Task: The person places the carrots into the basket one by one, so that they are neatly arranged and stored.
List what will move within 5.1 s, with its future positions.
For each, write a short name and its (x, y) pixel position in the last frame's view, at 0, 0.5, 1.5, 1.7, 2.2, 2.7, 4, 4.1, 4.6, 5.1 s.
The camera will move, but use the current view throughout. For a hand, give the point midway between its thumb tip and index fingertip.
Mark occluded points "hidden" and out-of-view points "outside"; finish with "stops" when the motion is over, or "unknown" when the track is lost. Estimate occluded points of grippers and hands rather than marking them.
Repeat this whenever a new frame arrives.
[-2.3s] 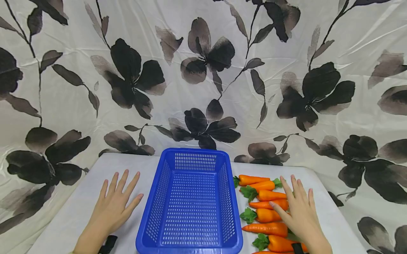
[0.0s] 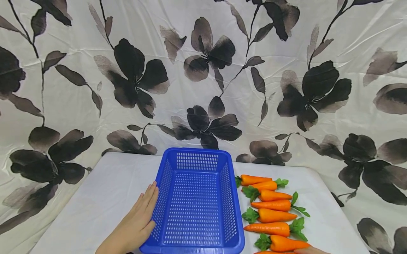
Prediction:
orange carrot with green leaves: (275, 253) (279, 235) (288, 201) (287, 193) (276, 167) (252, 149) (198, 164) (197, 167) (198, 172) (197, 172)

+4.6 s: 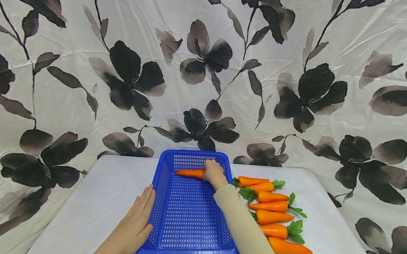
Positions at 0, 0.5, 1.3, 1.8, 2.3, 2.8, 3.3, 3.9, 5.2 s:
orange carrot with green leaves: (286, 248) (286, 248) (286, 248) (286, 248) (286, 248) (286, 248) (286, 248) (284, 248) (285, 233)
right hand: (199, 174) (198, 172) (201, 153) (216, 153) (248, 165) (280, 191) (293, 224) (292, 243) (294, 229)

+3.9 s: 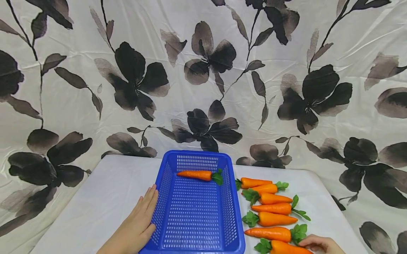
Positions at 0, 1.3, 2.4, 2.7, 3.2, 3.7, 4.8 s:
orange carrot with green leaves: (287, 249) (289, 232) (271, 186) (259, 171) (231, 150) (198, 155) (191, 180)
right hand: (295, 246) (297, 231) (278, 188) (266, 174) (241, 155) (207, 158) (199, 181)

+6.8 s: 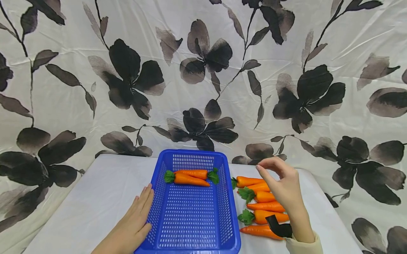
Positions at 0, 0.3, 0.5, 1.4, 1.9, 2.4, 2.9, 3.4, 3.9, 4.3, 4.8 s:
orange carrot with green leaves: (263, 231) (263, 231) (263, 231) (267, 229) (269, 223) (273, 206) (269, 186) (255, 170) (232, 153) (208, 149) (189, 162)
right hand: (251, 168) (266, 183) (272, 202) (266, 231) (270, 225) (275, 208) (272, 191) (258, 173) (236, 156) (213, 151) (194, 162)

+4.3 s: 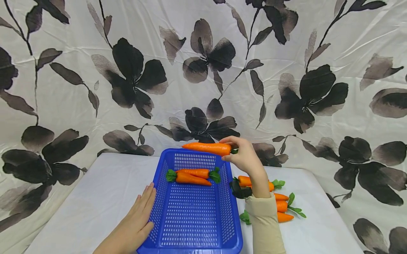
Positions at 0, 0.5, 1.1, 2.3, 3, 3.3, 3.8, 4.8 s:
orange carrot with green leaves: (211, 148) (192, 161) (191, 180) (194, 189) stops
right hand: (215, 150) (196, 162) (195, 179) (199, 177) (216, 163) (234, 165) (271, 186) (275, 213)

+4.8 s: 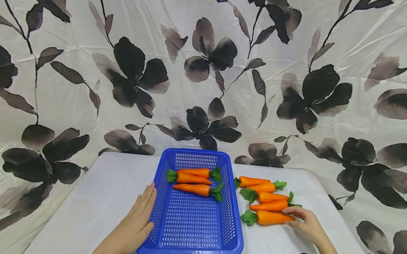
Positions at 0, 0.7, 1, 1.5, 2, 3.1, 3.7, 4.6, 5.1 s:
orange carrot with green leaves: (272, 218) (272, 218) (273, 219) (272, 219) (272, 219) (274, 198) (261, 187) (219, 174) (197, 180)
right hand: (276, 214) (276, 212) (275, 218) (275, 219) (276, 218) (281, 202) (268, 191) (227, 175) (204, 178)

